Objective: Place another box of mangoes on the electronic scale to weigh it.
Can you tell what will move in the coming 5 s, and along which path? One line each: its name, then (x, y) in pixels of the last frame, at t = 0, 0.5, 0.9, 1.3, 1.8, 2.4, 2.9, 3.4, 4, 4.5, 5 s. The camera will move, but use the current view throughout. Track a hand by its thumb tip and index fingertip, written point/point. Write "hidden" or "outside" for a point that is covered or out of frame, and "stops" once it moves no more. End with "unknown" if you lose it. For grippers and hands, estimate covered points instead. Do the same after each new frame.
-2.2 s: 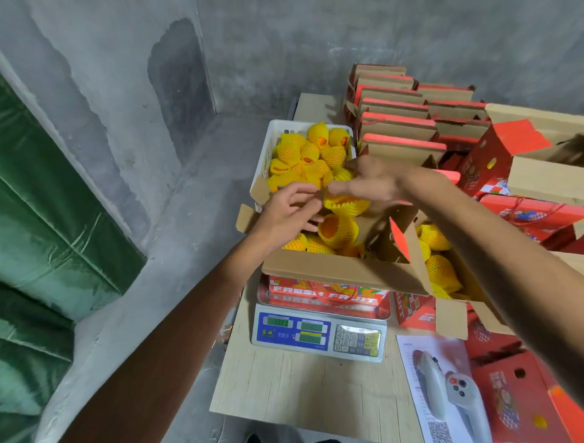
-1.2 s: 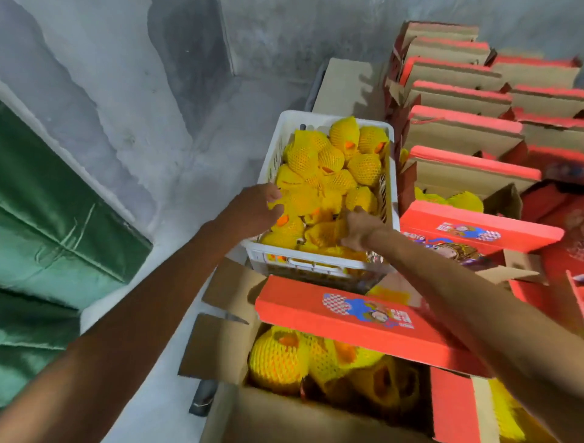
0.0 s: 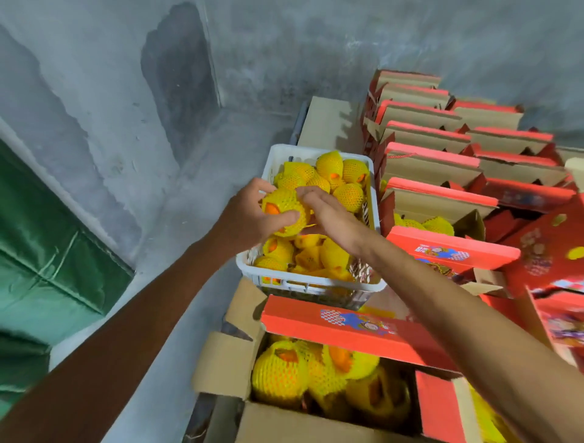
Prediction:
mango in yellow foam net: (283, 212) (315, 362) (348, 418) (344, 402) (344, 399) (350, 390) (415, 372) hidden hidden hidden hidden
left hand: (299, 215)/(278, 194) (309, 353)/(321, 329) (302, 388)/(323, 333) (287, 366)/(325, 340) (323, 399)/(337, 363) (363, 397)/(344, 357) (344, 350)/(329, 317) (340, 354)/(332, 331) (320, 386)/(330, 383) (229, 366)/(230, 337) (221, 351)/(235, 340)
right hand: (301, 193)/(290, 195) (299, 381)/(313, 329) (319, 432)/(354, 386) (375, 393)/(400, 359) (380, 400)/(402, 372) (324, 397)/(369, 352) (378, 392)/(439, 350) (414, 385)/(440, 375) (399, 401)/(401, 391) (457, 407)/(482, 370) (526, 409)/(513, 384)

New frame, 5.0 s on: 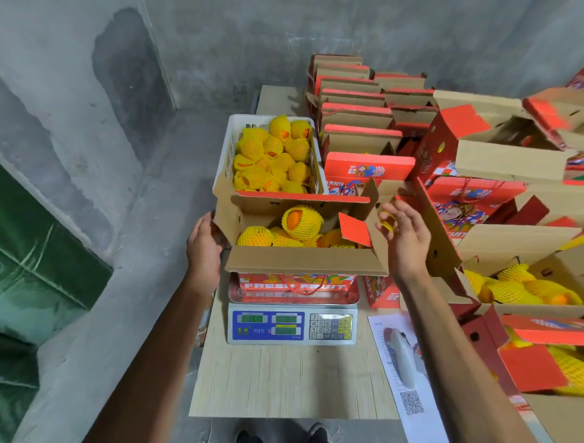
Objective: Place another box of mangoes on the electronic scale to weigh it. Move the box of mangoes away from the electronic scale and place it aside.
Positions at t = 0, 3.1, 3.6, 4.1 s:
red cardboard mango box: (297, 242) hidden hidden (553, 429)

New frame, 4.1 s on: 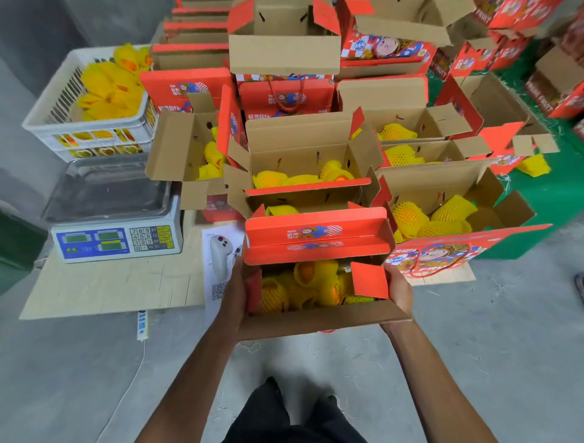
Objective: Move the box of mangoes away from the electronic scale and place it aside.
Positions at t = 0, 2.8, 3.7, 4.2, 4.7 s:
red cardboard mango box: (315, 292) (313, 292) (311, 297) (312, 292) (307, 263)
left hand: (242, 254)/(260, 258) (246, 161)/(252, 163) (236, 214)/(242, 210) (243, 264)/(263, 265) (236, 234)/(257, 238)
right hand: (381, 265)/(372, 272) (372, 298)/(339, 282) (373, 301)/(331, 286) (328, 293)/(325, 294) (295, 293)/(309, 282)

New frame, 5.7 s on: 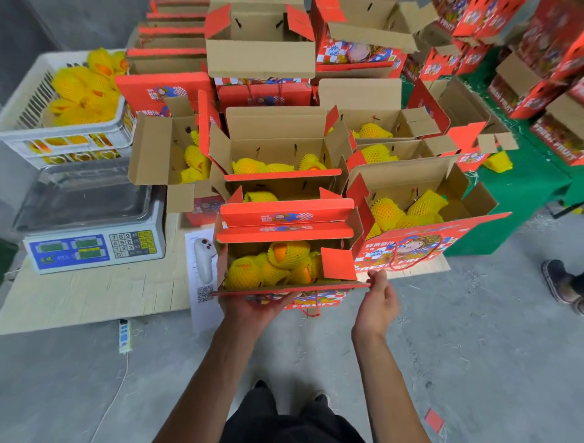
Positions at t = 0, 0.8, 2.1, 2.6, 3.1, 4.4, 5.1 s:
red cardboard mango box: (285, 265) (288, 264) hidden (289, 272) (293, 252) (295, 216) (295, 216)
left hand: (241, 256)/(274, 254) (224, 251)/(278, 246) unknown
right hand: (380, 274)/(364, 275) (340, 145)/(345, 142) (286, 124)/(280, 126) (285, 148)/(284, 152) (269, 161)/(280, 171) (237, 124)/(239, 127) (260, 25)/outside

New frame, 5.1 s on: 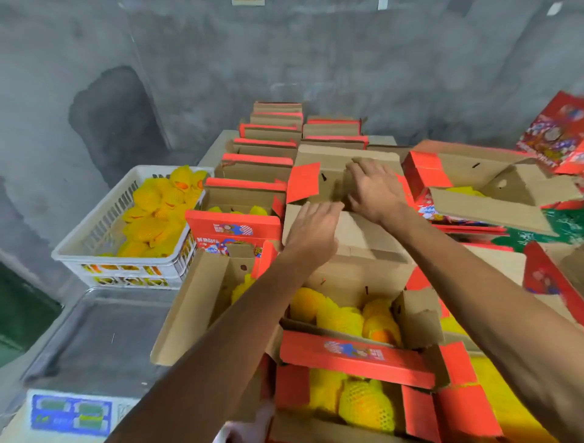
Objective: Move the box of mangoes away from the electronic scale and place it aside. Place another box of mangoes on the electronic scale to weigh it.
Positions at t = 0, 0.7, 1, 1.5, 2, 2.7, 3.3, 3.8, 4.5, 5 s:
red cardboard mango box: (347, 201) (351, 205) (338, 179) (195, 192) (88, 271) (134, 307) (127, 303) (112, 306) (128, 308) (128, 308)
left hand: (331, 237)/(340, 204) (322, 214)/(329, 214) (308, 194)/(315, 186) (117, 230)/(125, 219) outside (36, 336)/(44, 325) (22, 336)/(32, 322) outside outside outside
right hand: (352, 194)/(352, 166) (359, 175)/(350, 161) (345, 139)/(334, 123) (168, 142)/(157, 126) (33, 220)/(32, 210) (89, 258)/(92, 252) (63, 283)/(79, 278) (21, 347)/(30, 337) outside/(1, 397) outside/(13, 274)

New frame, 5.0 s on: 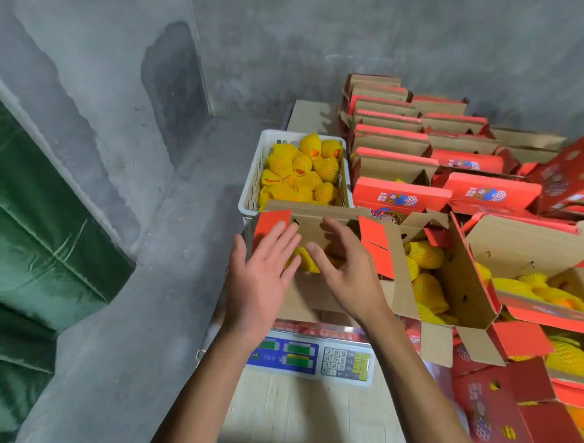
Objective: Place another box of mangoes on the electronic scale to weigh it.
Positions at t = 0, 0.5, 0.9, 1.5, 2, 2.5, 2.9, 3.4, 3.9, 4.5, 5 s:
mango in yellow foam net: (325, 193) (325, 193) (325, 193) (325, 193) (289, 191) (283, 187) (282, 185) (273, 181) (274, 182) (275, 182) (276, 163)
mango in yellow foam net: (279, 164) (279, 164) (279, 164) (279, 164) (279, 164) (278, 161) (289, 152) (278, 181) (282, 194) (281, 193) (281, 179)
mango in yellow foam net: (311, 146) (311, 146) (311, 146) (311, 146) (311, 146) (311, 146) (311, 146) (311, 146) (311, 146) (307, 141) (295, 126)
left hand: (248, 230)/(289, 223) (262, 160)/(282, 166) (281, 165)/(286, 165) (296, 188)/(294, 188) (281, 159)/(282, 168) (277, 162)/(280, 171) (274, 161)/(282, 172) (262, 166)/(282, 178) (262, 168)/(280, 182) (264, 168)/(286, 179) (266, 145)/(288, 164)
right hand: (310, 246)/(322, 221) (303, 180)/(304, 174) (317, 179)/(319, 169) (307, 218)/(312, 208) (278, 173)/(281, 158) (276, 172)/(285, 150) (281, 154)/(295, 147) (274, 183)/(277, 161) (301, 157)/(311, 143) (297, 146)/(316, 135) (282, 126)/(306, 125)

